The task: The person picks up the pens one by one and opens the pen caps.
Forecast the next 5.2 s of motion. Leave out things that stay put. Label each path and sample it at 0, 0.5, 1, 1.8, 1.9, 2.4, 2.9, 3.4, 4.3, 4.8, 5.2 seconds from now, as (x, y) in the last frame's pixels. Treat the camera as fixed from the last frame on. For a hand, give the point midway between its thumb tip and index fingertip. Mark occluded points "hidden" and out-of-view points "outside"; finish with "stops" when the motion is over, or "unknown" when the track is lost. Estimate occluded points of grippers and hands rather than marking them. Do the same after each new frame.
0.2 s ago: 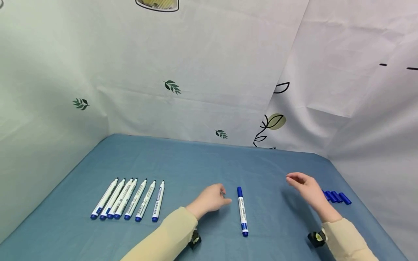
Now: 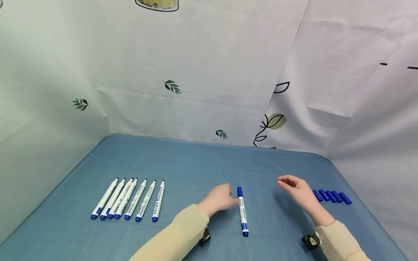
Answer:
white marker pen: (242, 212) (242, 212) (243, 212) (230, 214) (229, 214) (223, 213) (226, 201) (226, 199) (225, 196) (226, 193) (225, 190)
blue pen cap: (240, 191) (240, 191) (240, 191) (239, 197) (238, 199) (237, 201) (235, 182) (233, 177) (232, 175) (232, 173) (231, 170)
left hand: (234, 202) (241, 200) (239, 204) (228, 207) (226, 208) (220, 219) (225, 206) (227, 201) (228, 201) (228, 198) (227, 194)
right hand: (276, 182) (268, 187) (266, 188) (263, 190) (262, 190) (260, 190) (251, 182) (234, 176) (226, 174) (228, 170) (227, 168)

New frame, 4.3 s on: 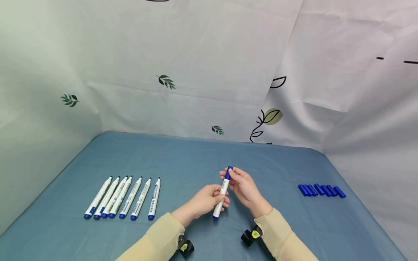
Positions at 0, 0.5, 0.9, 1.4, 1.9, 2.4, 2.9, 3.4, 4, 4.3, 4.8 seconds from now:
white marker pen: (222, 194) (223, 191) (222, 187) (222, 184) (221, 177) (220, 175) (221, 183) (211, 200) (210, 191) (206, 191) (191, 191)
blue pen cap: (229, 173) (229, 170) (228, 167) (230, 164) (228, 157) (226, 156) (227, 161) (272, 153) (244, 168) (244, 171) (242, 174)
left hand: (225, 198) (225, 195) (224, 191) (224, 186) (223, 178) (222, 178) (223, 185) (217, 204) (212, 193) (207, 191) (187, 190)
right hand: (223, 171) (224, 167) (224, 165) (227, 161) (225, 152) (223, 152) (224, 159) (269, 149) (243, 165) (242, 168) (240, 172)

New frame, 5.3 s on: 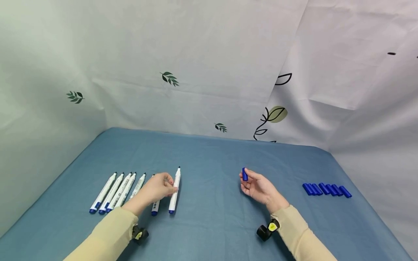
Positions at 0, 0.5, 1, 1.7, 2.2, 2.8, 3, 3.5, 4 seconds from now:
white marker pen: (175, 191) (174, 192) (174, 194) (170, 194) (169, 194) stops
blue pen cap: (245, 174) (245, 174) (245, 175) (245, 175) (244, 175) (250, 172) (261, 169) (289, 170) hidden
right hand: (243, 172) (243, 172) (243, 172) (242, 173) (241, 172) (250, 170) (261, 167) (285, 169) unknown

